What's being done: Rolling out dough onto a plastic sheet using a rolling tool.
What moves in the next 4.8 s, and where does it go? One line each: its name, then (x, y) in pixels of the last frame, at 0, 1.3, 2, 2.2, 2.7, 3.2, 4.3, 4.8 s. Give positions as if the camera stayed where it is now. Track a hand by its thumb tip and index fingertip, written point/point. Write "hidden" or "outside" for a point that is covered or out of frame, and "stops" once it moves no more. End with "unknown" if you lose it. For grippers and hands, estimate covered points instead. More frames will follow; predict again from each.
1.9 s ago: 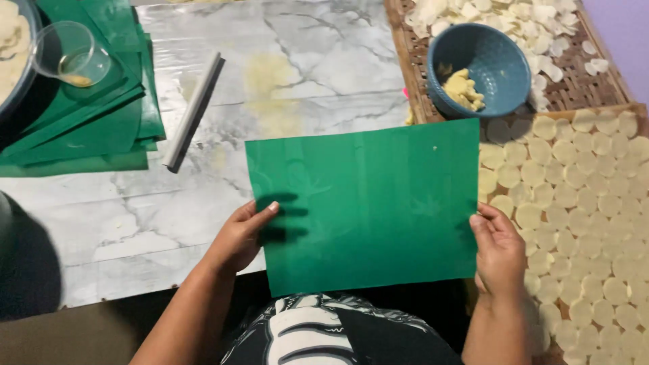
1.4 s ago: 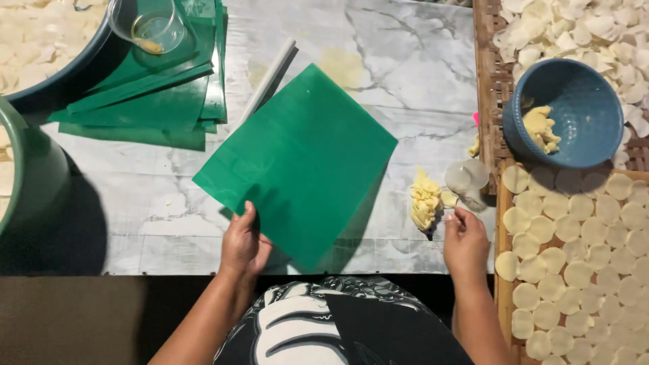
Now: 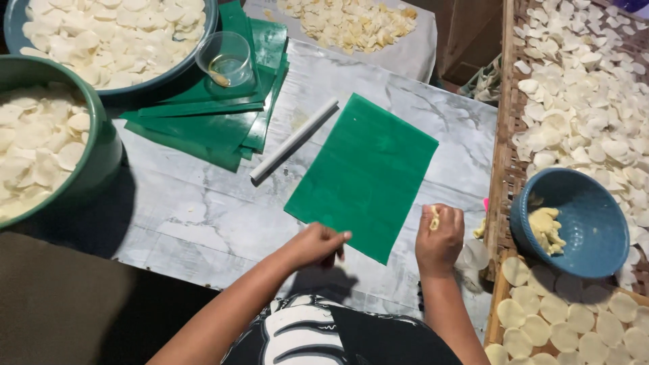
piece of yellow dough: (435, 218) (367, 155) (377, 181) stops
white rolling pipe: (294, 140) (294, 140) (294, 140) (294, 140) (294, 140) (294, 140) (389, 165) (378, 172)
left hand: (351, 237)/(343, 260) (341, 205)/(343, 178) (318, 198)/(313, 176) (317, 200)/(314, 183) (316, 202)/(316, 192) (319, 201)/(322, 201) (374, 150)/(378, 137) (365, 134)/(366, 110)
right hand: (425, 206)/(432, 213) (356, 148)/(377, 131) (411, 200)/(417, 198) (414, 194)/(420, 193) (421, 176)/(422, 178) (356, 159)/(382, 143) (404, 150)/(413, 165) (399, 153)/(406, 169)

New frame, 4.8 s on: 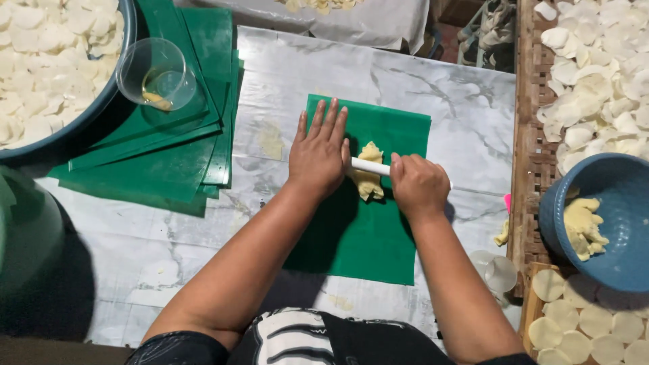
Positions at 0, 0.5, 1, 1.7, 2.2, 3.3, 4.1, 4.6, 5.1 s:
piece of yellow dough: (368, 174) (368, 174) (365, 173) (360, 170) (356, 173) stops
white rolling pipe: (373, 167) (431, 144) (441, 150) (435, 148) (381, 126) (411, 153) (356, 170) (359, 178) (356, 186)
left hand: (347, 142)/(345, 110) (355, 156)/(324, 129) (374, 151)/(381, 125) (381, 196)/(349, 156) (360, 187)/(337, 151) (346, 152)/(331, 114) (330, 140)/(320, 112) (329, 160)/(318, 130) (328, 167)/(319, 138)
right hand: (393, 158)/(404, 174) (444, 163)/(418, 186) (450, 168)/(418, 186) (445, 166)/(415, 184) (371, 169)/(373, 151) (426, 185)/(430, 167) (372, 172)/(391, 152) (375, 176)/(400, 146) (374, 195)/(391, 170)

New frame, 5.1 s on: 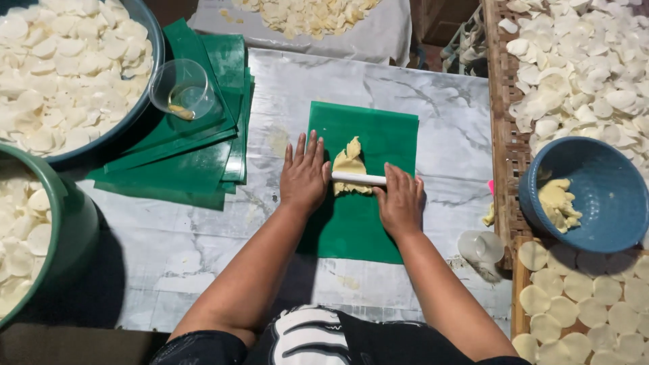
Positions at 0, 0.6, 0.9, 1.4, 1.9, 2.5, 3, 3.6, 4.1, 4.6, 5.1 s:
white rolling pipe: (356, 178) (343, 175) (347, 166) (348, 172) (428, 164) (418, 169) (352, 168) (354, 168) (343, 170) (346, 185) (345, 181)
left hand: (330, 164)/(321, 140) (314, 164)/(306, 140) (323, 142)/(314, 118) (324, 148)/(314, 128) (346, 129)/(343, 126) (354, 195)/(358, 187) (326, 146)/(319, 123) (329, 140)/(318, 115) (321, 168)/(305, 140) (318, 164)/(310, 141) (320, 170)/(312, 145)
right hand: (373, 189)/(386, 165) (367, 173)/(385, 155) (371, 152)/(389, 136) (370, 158)/(389, 139) (418, 208)/(423, 204) (413, 207)/(422, 200) (375, 163)/(392, 146) (378, 151)/(397, 134) (370, 174)/(387, 156) (372, 173)/(380, 177) (366, 180)/(384, 158)

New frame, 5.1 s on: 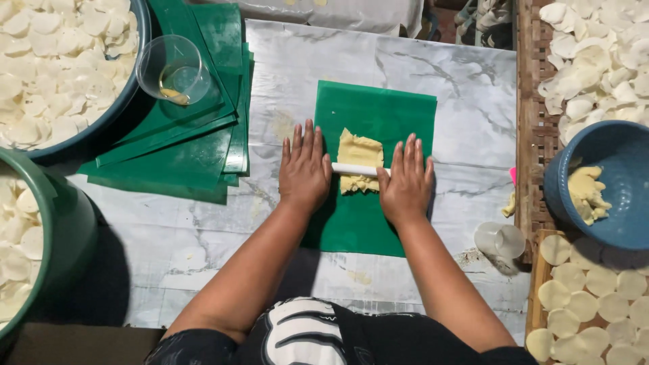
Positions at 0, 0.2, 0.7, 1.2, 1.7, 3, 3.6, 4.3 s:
white rolling pipe: (355, 169) (355, 171) (358, 164) (357, 180) (363, 147) (357, 172) (358, 157) (353, 189)
left hand: (328, 158)/(319, 130) (328, 161)/(318, 135) (333, 148)/(323, 120) (332, 181)/(322, 153) (339, 113)/(326, 88) (330, 142)/(315, 119) (332, 121)/(322, 96) (327, 190)/(318, 161)
right hand: (378, 168)/(398, 144) (379, 171)/(400, 146) (385, 154)/(399, 133) (380, 196)/(398, 169) (387, 121)/(400, 96) (378, 152)/(390, 125) (374, 132)/(390, 105) (377, 202)/(394, 174)

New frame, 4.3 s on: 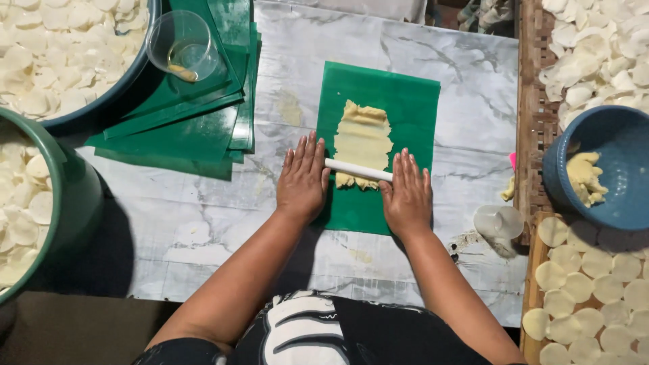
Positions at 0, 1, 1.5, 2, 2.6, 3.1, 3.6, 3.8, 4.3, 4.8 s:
piece of yellow dough: (363, 145) (363, 145) (363, 145) (363, 145) (363, 145) (363, 145) (363, 145) (363, 145) (363, 151) (360, 159)
white rolling pipe: (356, 170) (359, 139) (359, 164) (356, 185) (354, 170) (356, 164) (362, 117) (362, 115) (358, 130) (360, 132)
left hand: (330, 170)/(322, 142) (334, 109)/(324, 80) (331, 133)/(320, 111) (332, 178)/(324, 149) (336, 152)/(329, 124) (316, 160)/(328, 145) (343, 74)/(333, 50) (343, 70)/(331, 46) (334, 117)/(359, 89) (336, 133)/(343, 115)
right hand: (379, 183)/(396, 156) (385, 114)/(399, 90) (391, 139)/(400, 124) (378, 190)/(394, 163) (376, 163)/(384, 139) (389, 181)/(388, 159) (380, 88)/(400, 64) (381, 82)/(406, 56) (379, 109)/(377, 96) (386, 145)/(385, 132)

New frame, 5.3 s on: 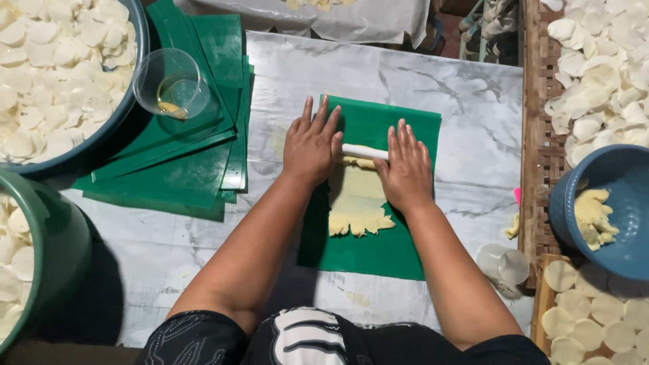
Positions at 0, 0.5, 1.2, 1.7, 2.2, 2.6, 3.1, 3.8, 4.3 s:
white rolling pipe: (360, 151) (357, 144) (356, 165) (351, 173) (348, 175) (356, 162) (356, 153) (358, 145) (352, 175)
left hand: (341, 135)/(339, 109) (339, 123)/(329, 100) (328, 153)/(321, 129) (325, 164)/(315, 135) (326, 153)/(314, 124) (326, 142)/(320, 113) (328, 133)/(319, 103) (326, 99)/(316, 70) (323, 167)/(314, 137)
right hand: (375, 159)/(391, 129) (372, 143)/(388, 118) (377, 173)/(390, 146) (373, 180)/(391, 154) (367, 168)/(388, 137) (383, 176)/(385, 154) (378, 146)/(394, 123) (384, 104)/(400, 80) (377, 175)/(398, 148)

